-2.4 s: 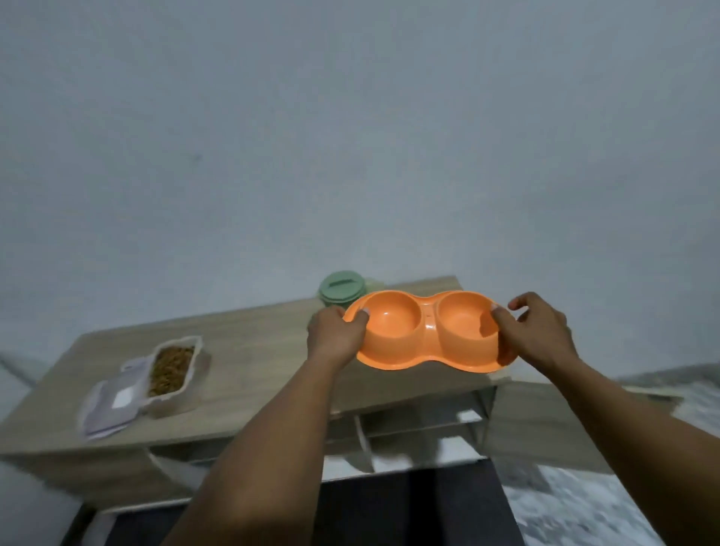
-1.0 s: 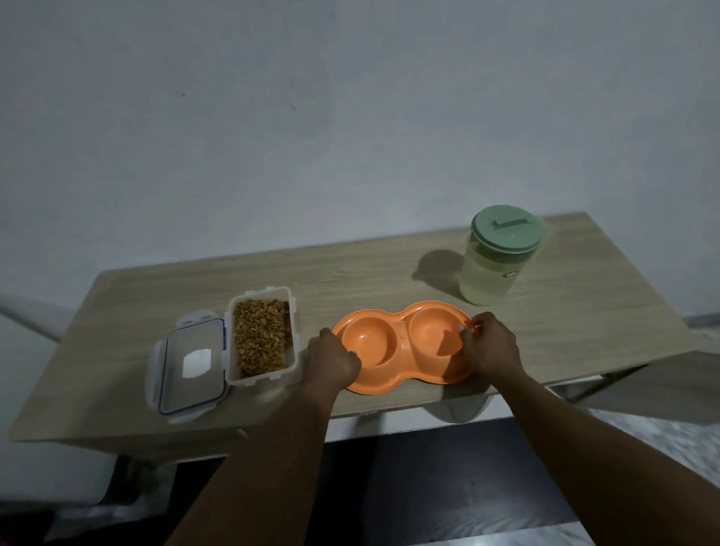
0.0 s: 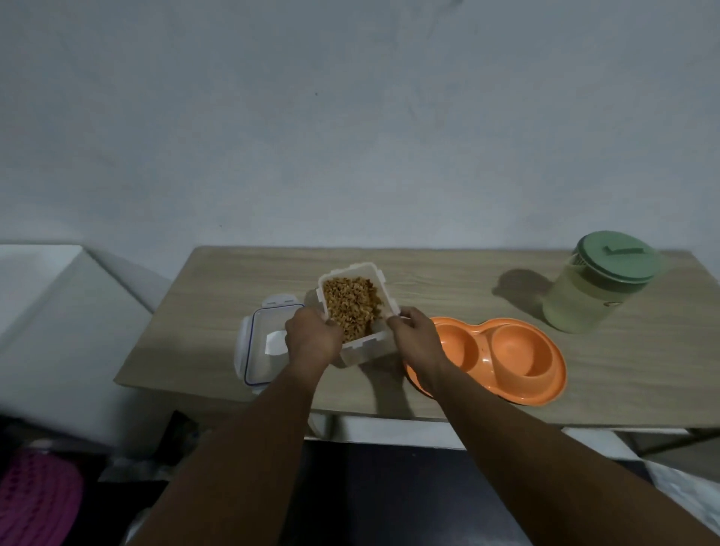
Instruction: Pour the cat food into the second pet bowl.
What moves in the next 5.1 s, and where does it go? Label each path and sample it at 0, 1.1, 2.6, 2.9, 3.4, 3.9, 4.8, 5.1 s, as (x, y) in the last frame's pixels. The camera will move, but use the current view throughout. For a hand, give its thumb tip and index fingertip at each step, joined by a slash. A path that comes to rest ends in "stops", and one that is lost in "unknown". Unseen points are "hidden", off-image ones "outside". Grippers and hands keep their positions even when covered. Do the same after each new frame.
clear plastic box of cat food: (357, 312) (504, 319) (490, 315) (488, 314) (493, 315) (513, 307) (437, 306) (379, 299)
left hand: (329, 323)/(324, 323) (433, 404)/(424, 350) (430, 400)/(420, 346) (430, 397)/(419, 343) (431, 398)/(421, 344) (432, 402)/(420, 347) (393, 327)/(394, 329) (362, 301)/(364, 319)
right hand: (386, 313)/(386, 312) (550, 285)/(537, 283) (494, 281)/(495, 266) (489, 283)/(491, 267) (499, 281)/(501, 267) (552, 266)/(542, 275) (490, 303)/(472, 302) (410, 302)/(408, 304)

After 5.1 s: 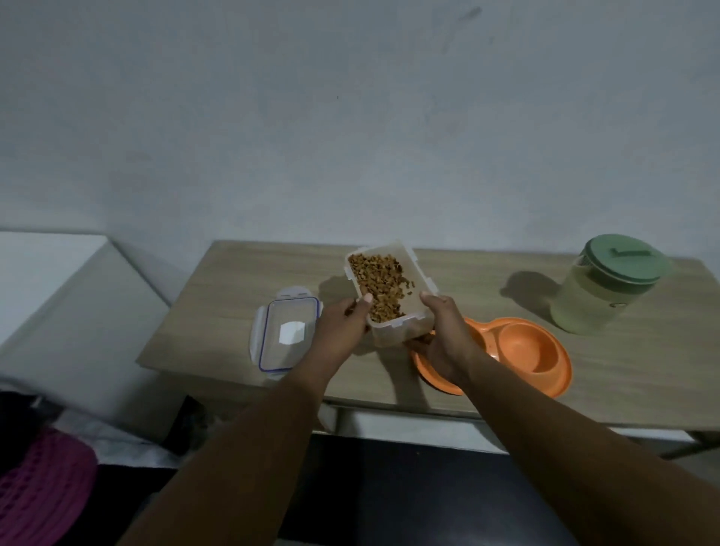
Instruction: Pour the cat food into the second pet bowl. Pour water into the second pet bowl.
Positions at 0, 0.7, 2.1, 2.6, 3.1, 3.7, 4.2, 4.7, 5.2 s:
clear plastic box of cat food: (389, 293) (364, 321) stops
water pitcher with green lid: (606, 284) (606, 284) (606, 284) (631, 272) (635, 278) (631, 288) (623, 288) (628, 280) (640, 268)
left hand: (374, 292)/(375, 310) (336, 322)/(338, 321) (522, 377)/(506, 315) (525, 384)/(509, 323) stops
right hand: (420, 295)/(417, 298) (388, 328)/(384, 330) (658, 289)/(636, 313) (646, 241)/(619, 258) (650, 250)/(625, 265) (638, 260)/(620, 276) (629, 260)/(614, 277) (637, 251)/(622, 267) (651, 237)/(634, 255)

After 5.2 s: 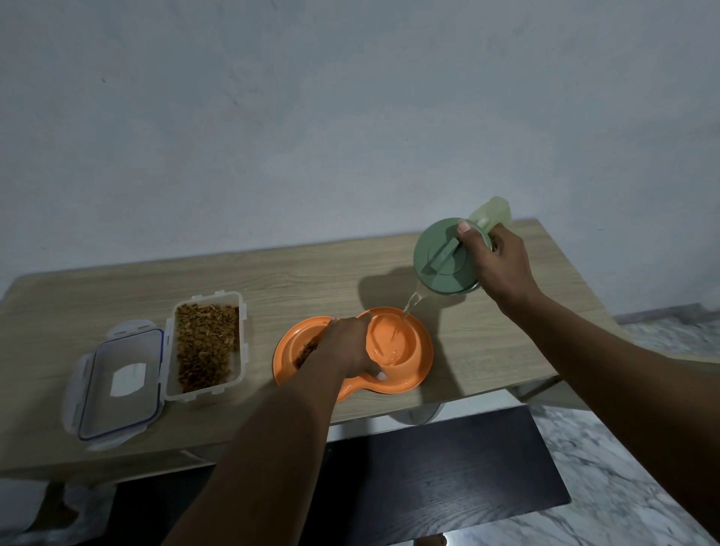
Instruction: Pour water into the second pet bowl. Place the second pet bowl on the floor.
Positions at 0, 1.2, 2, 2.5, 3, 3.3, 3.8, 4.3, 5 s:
orange double pet bowl: (353, 353) (353, 353) (353, 353) (352, 356) (363, 357) (416, 366) (681, 479) outside outside
water pitcher with green lid: (452, 256) (446, 264) (450, 271) (450, 273) (450, 273) (450, 273) (450, 273) (450, 273) hidden
left hand: (387, 380)/(375, 318) (388, 379)/(372, 316) (361, 338)/(335, 309) (292, 359)/(277, 359) (304, 350)/(292, 351) (346, 341)/(336, 334) (562, 399)/(532, 383) outside outside
right hand: (463, 220)/(460, 236) (458, 229)/(452, 247) (498, 234)/(466, 243) (414, 325)/(427, 335) (428, 325)/(438, 344) (492, 340)/(497, 361) outside outside outside

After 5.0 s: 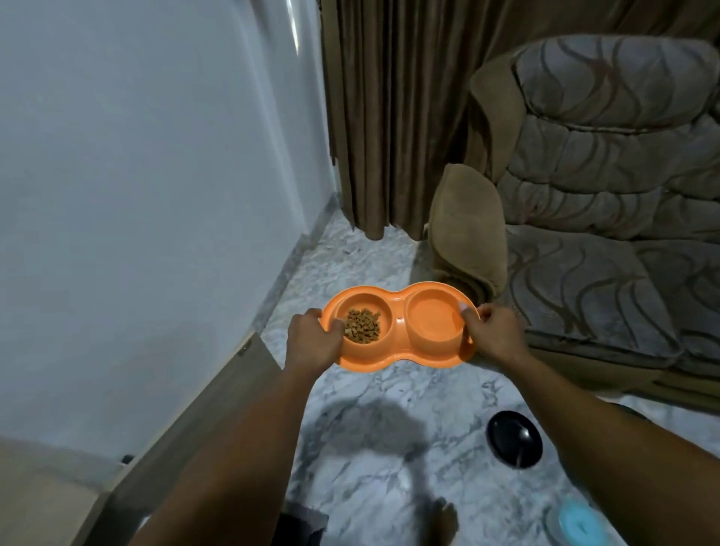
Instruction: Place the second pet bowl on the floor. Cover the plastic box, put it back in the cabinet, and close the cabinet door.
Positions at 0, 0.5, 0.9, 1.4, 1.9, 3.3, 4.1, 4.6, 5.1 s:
orange double pet bowl: (401, 326) (409, 307) (394, 339) (390, 356) (389, 359) (405, 335) hidden hidden hidden
left hand: (339, 318)/(330, 319) (368, 308)/(356, 308) (367, 337)/(356, 332) (367, 352)/(363, 353) (366, 357)/(364, 354) (317, 282)/(295, 250) unknown
right hand: (464, 303)/(471, 328) (448, 297)/(453, 309) (422, 333)/(426, 341) (414, 353)/(417, 361) (413, 356)/(416, 366) (334, 252)/(328, 234) unknown

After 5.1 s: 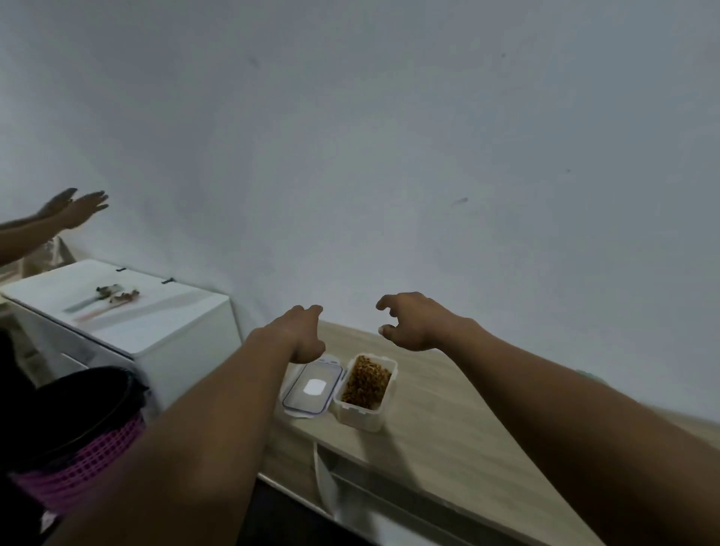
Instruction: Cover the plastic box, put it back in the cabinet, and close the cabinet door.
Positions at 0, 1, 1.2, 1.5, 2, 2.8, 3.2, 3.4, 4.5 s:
clear lid with blue seal: (313, 387) (309, 380) (307, 381) (300, 359) (347, 347) (370, 387) (372, 383) stops
left hand: (321, 343)/(318, 303) (275, 404)/(291, 383) (272, 404)/(290, 383) (277, 374)/(288, 355) (336, 321)/(334, 342) (357, 363)/(356, 359) (355, 361)/(356, 353) (359, 361)/(355, 351) (365, 357)/(367, 343)
right hand: (380, 326)/(379, 303) (304, 421)/(307, 404) (307, 415)/(307, 405) (303, 374)/(305, 368) (369, 322)/(376, 331) (389, 371)/(401, 380) (395, 367)/(406, 374) stops

